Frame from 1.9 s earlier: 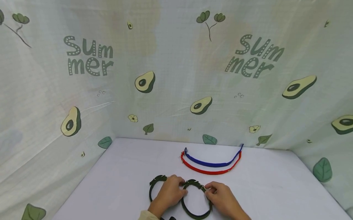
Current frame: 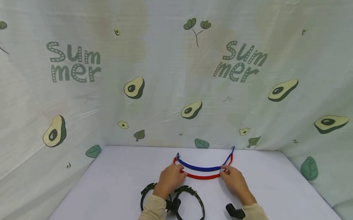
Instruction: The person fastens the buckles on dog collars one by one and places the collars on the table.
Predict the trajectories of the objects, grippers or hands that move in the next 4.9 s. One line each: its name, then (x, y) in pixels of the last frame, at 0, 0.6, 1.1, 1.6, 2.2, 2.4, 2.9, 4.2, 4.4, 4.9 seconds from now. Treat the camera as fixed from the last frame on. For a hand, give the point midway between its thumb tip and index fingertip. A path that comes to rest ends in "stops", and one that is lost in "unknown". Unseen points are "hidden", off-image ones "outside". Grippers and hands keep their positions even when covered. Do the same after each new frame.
red dog collar: (204, 178) (204, 178) (203, 180) (204, 176) (207, 175) (206, 175) (203, 184) (200, 196) stops
left hand: (186, 175) (187, 177) (184, 178) (186, 172) (187, 165) (185, 163) (180, 155) (186, 158) (186, 157) (189, 156)
right hand: (224, 172) (224, 176) (223, 177) (224, 176) (235, 166) (236, 165) (226, 165) (214, 169) (213, 168) (212, 165)

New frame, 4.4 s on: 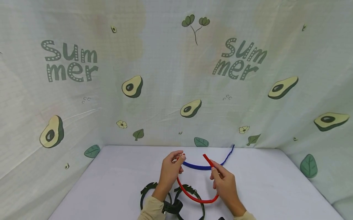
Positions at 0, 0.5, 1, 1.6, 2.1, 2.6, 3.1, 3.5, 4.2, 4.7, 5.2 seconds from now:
red dog collar: (200, 196) (201, 194) (203, 189) (203, 186) (203, 184) (204, 180) stops
left hand: (185, 156) (188, 156) (194, 157) (197, 158) (197, 158) (199, 159) (200, 160) (203, 162) (204, 162) (203, 160) (199, 157)
right hand: (213, 167) (212, 164) (208, 165) (206, 167) (207, 167) (208, 166) (208, 165) (207, 167) (204, 166) (206, 168) (206, 169)

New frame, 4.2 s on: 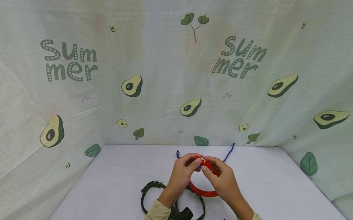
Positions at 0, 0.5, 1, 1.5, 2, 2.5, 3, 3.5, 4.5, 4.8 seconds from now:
red dog collar: (206, 177) (206, 177) (206, 177) (205, 178) (208, 179) (207, 180) (208, 181) (210, 182) stops
left hand: (204, 160) (203, 159) (199, 156) (197, 155) (210, 167) (212, 170) (211, 168) stops
right hand: (204, 165) (206, 167) (206, 167) (207, 168) (211, 164) (210, 163) (213, 159) (217, 158) (218, 159) (221, 158)

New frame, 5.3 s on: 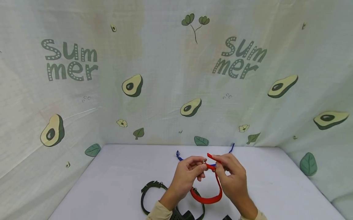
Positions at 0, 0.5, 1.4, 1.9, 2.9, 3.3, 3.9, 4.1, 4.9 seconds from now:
left hand: (209, 165) (208, 166) (206, 165) (202, 162) (195, 157) (194, 156) (200, 159) (206, 164) (210, 167)
right hand: (218, 162) (216, 166) (206, 166) (209, 168) (209, 167) (208, 167) (211, 166) stops

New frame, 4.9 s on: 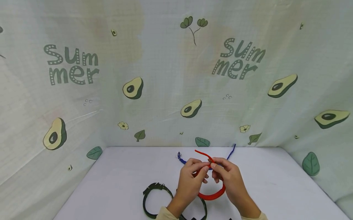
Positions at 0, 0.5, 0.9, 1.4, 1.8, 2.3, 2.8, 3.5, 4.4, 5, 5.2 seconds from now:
red dog collar: (210, 180) (209, 181) (208, 181) (208, 182) (208, 181) (208, 180) (206, 181) (206, 183) (203, 186) (203, 194) (203, 194)
left hand: (211, 168) (210, 166) (207, 165) (206, 165) (205, 165) (199, 156) (196, 160) (203, 167) (205, 171) (209, 179) (209, 179)
right hand: (212, 164) (210, 164) (209, 164) (208, 164) (209, 165) (211, 166) (210, 167) (208, 168) (210, 165) (211, 172) (214, 173)

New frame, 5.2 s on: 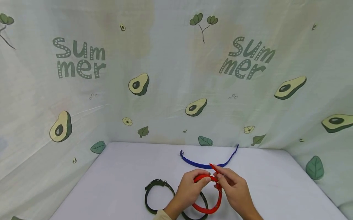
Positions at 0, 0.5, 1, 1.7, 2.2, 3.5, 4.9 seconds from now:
red dog collar: (206, 193) (206, 193) (207, 195) (209, 197) (208, 194) (216, 203) (223, 202)
left hand: (213, 178) (213, 178) (213, 177) (210, 177) (207, 175) (212, 190) (219, 204)
right hand: (218, 172) (222, 176) (218, 178) (214, 179) (215, 180) (216, 186) (229, 192)

